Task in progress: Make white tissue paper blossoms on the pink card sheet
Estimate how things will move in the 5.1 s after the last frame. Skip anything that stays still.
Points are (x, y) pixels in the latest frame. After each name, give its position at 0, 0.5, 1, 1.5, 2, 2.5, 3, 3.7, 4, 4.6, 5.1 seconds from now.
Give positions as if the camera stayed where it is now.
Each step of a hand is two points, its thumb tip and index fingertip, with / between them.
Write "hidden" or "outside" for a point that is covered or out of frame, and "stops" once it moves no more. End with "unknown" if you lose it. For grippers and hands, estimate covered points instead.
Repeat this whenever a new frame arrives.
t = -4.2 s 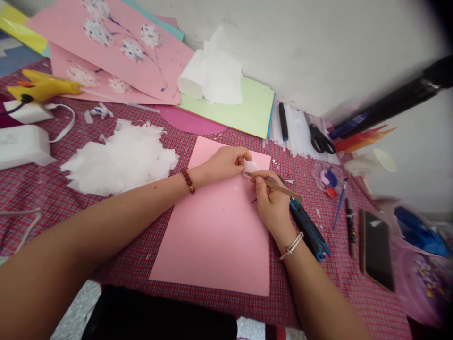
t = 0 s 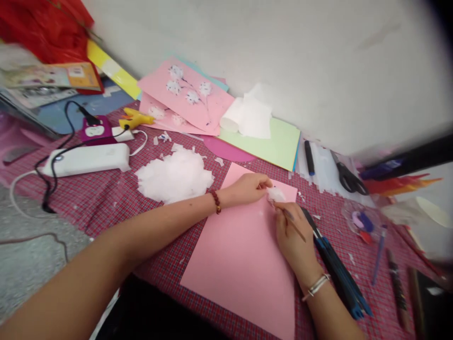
pointed flat wooden stick: (290, 220) (313, 218) (322, 220) (322, 234) (321, 241) (315, 245) (322, 221) (309, 214) (310, 213) (301, 219) (285, 231)
small white tissue piece: (219, 161) (219, 161) (259, 169) (283, 212) (288, 211) (285, 213) (257, 176) (268, 195) (271, 197) (272, 196) hidden
left hand: (262, 188)/(271, 189) (215, 159)/(217, 160) (257, 176)/(254, 175) (286, 202)/(282, 208) (278, 199)/(285, 206) (284, 211)/(293, 197) (259, 174)/(263, 160) (265, 191)/(274, 181) (268, 192)/(277, 186) stops
right hand: (281, 212)/(273, 206) (296, 207)/(287, 207) (300, 208)/(290, 211) (291, 210)/(282, 219) (288, 214)/(286, 222) (290, 218)/(286, 223) (294, 211)/(291, 211) (289, 202)/(284, 202) (291, 202)/(286, 203) (283, 208)/(278, 207) (275, 216)/(268, 213)

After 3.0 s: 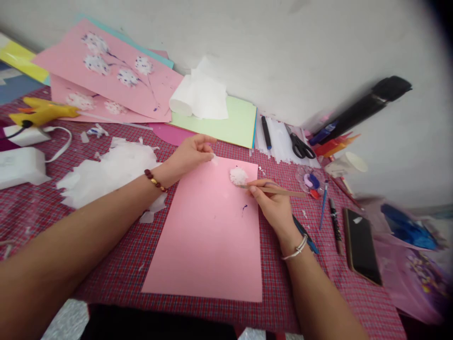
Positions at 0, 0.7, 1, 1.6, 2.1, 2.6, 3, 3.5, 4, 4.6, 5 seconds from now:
pointed flat wooden stick: (275, 190) (265, 186) (266, 185) (258, 193) (247, 207) (276, 191) (270, 191) stops
small white tissue piece: (214, 160) (228, 177) (233, 179) (234, 177) hidden hidden hidden hidden hidden hidden hidden
small white tissue piece: hidden hidden hidden hidden hidden hidden hidden hidden hidden (205, 177) (220, 175)
left hand: (215, 157)/(218, 143) (225, 174)/(233, 162) (229, 174)/(237, 166) (227, 175)/(238, 167) (228, 173)/(237, 167) (192, 133)/(200, 129) (141, 146)/(147, 135) (119, 129)/(123, 127) (107, 144)/(106, 143) (201, 182)/(217, 171) (218, 179)/(216, 177)
right hand: (252, 186)/(249, 188) (247, 180)/(244, 181) (249, 179)/(246, 180) (243, 186)/(239, 186) (237, 195)/(231, 194) (257, 184)/(252, 186) (252, 184)/(250, 186) stops

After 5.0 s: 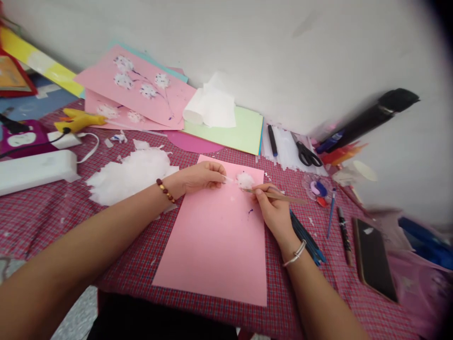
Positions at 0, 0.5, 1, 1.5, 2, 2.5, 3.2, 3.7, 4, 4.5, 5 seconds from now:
pointed flat wooden stick: (276, 195) (273, 194) (271, 193) (278, 192) (266, 203) (279, 193) (278, 190) (278, 189) (277, 189) (286, 191) (266, 198)
small white tissue piece: (228, 178) (227, 176) (228, 177) (225, 176) (241, 192) (252, 160) (237, 180) (238, 182) (241, 182) (245, 183) (243, 180)
left hand: (226, 183)/(224, 181) (227, 183)/(229, 175) (228, 184)/(224, 183) (228, 183)/(228, 178) (246, 201)/(250, 186) (249, 163)/(245, 161) (234, 181)/(242, 167) (233, 182)/(236, 181) (235, 182)/(237, 183) (236, 183)/(243, 178) (239, 177)/(242, 174)
right hand: (257, 189)/(254, 193) (257, 188)/(254, 190) (255, 186)/(251, 188) (263, 184)/(256, 185) (251, 195)/(252, 196) (262, 189)/(254, 190) (263, 185)/(256, 190) (260, 185)/(253, 188) (260, 184)/(254, 186) (268, 184)/(261, 187) (254, 193)/(245, 190)

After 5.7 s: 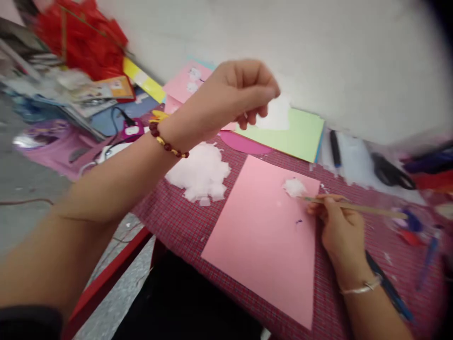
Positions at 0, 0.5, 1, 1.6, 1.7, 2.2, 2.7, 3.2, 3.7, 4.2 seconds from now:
pointed flat wooden stick: (350, 206) hidden hidden (327, 217) (327, 218) (310, 225) (308, 224) (299, 236) (306, 249) (315, 237)
small white tissue piece: hidden (205, 201) (205, 201) (205, 201) (205, 201) (205, 201) (203, 197) (265, 224) (278, 221) (283, 212)
left hand: (267, 104)/(268, 110) (198, 208)/(199, 209) (205, 195)/(204, 199) (198, 208)/(197, 209) (203, 206)/(200, 208) (196, 207)/(194, 209) (199, 197)/(196, 201) (260, 223)/(253, 225) (285, 218)/(276, 226) (286, 217)/(274, 219)

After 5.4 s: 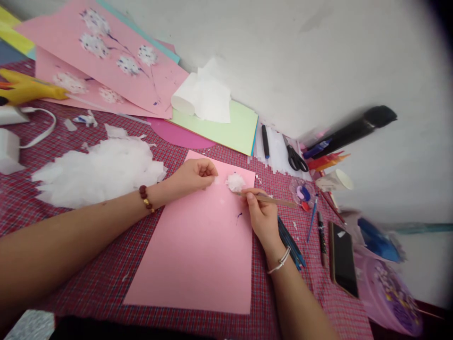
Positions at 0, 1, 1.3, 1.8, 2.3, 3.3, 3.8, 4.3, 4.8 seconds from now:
pointed flat wooden stick: (268, 199) (270, 194) (269, 197) (250, 204) (257, 203) (274, 201) (261, 223) (277, 199) (270, 200)
small white tissue piece: (217, 179) (235, 181) (237, 182) (236, 178) hidden hidden hidden hidden hidden
small white tissue piece: hidden hidden hidden hidden hidden (150, 196) (233, 202) (223, 176) (225, 182)
left hand: (215, 182)/(214, 178) (227, 183)/(238, 177) (228, 184)/(239, 179) (227, 178)/(234, 173) (175, 150)/(176, 155) (149, 197)/(145, 204) (236, 198)/(231, 205) (223, 171)/(220, 174) (222, 183)/(223, 176)
right hand: (249, 193)/(243, 194) (257, 188)/(249, 188) (253, 191)/(245, 193) (243, 199)/(233, 195) unknown

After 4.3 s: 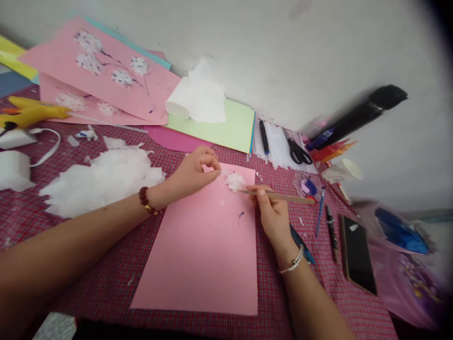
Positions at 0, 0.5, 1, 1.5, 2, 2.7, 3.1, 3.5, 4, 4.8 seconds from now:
pointed flat wooden stick: (277, 195) (270, 197) (268, 196) (266, 196) (272, 197) (278, 194) (274, 197) (271, 196) (268, 195) (257, 200)
small white tissue piece: (219, 177) (223, 183) (222, 183) (223, 182) (222, 183) (233, 191) (232, 192) (233, 190) (235, 190) (235, 185)
left hand: (219, 172)/(217, 175) (220, 184)/(221, 176) (219, 183)/(218, 185) (218, 183)/(217, 185) (219, 184)/(218, 185) (228, 186)/(229, 192) (229, 186)/(230, 188) (225, 189)/(224, 192) (228, 188)/(227, 191) (230, 181)/(229, 186)
right hand: (259, 190)/(248, 190) (251, 191)/(243, 191) (250, 191)/(242, 192) (250, 191)/(241, 193) (254, 190)/(244, 193) (260, 186)/(249, 191) (255, 189)/(245, 198) (253, 189)/(244, 195) (254, 189)/(245, 191) (243, 194)/(235, 193)

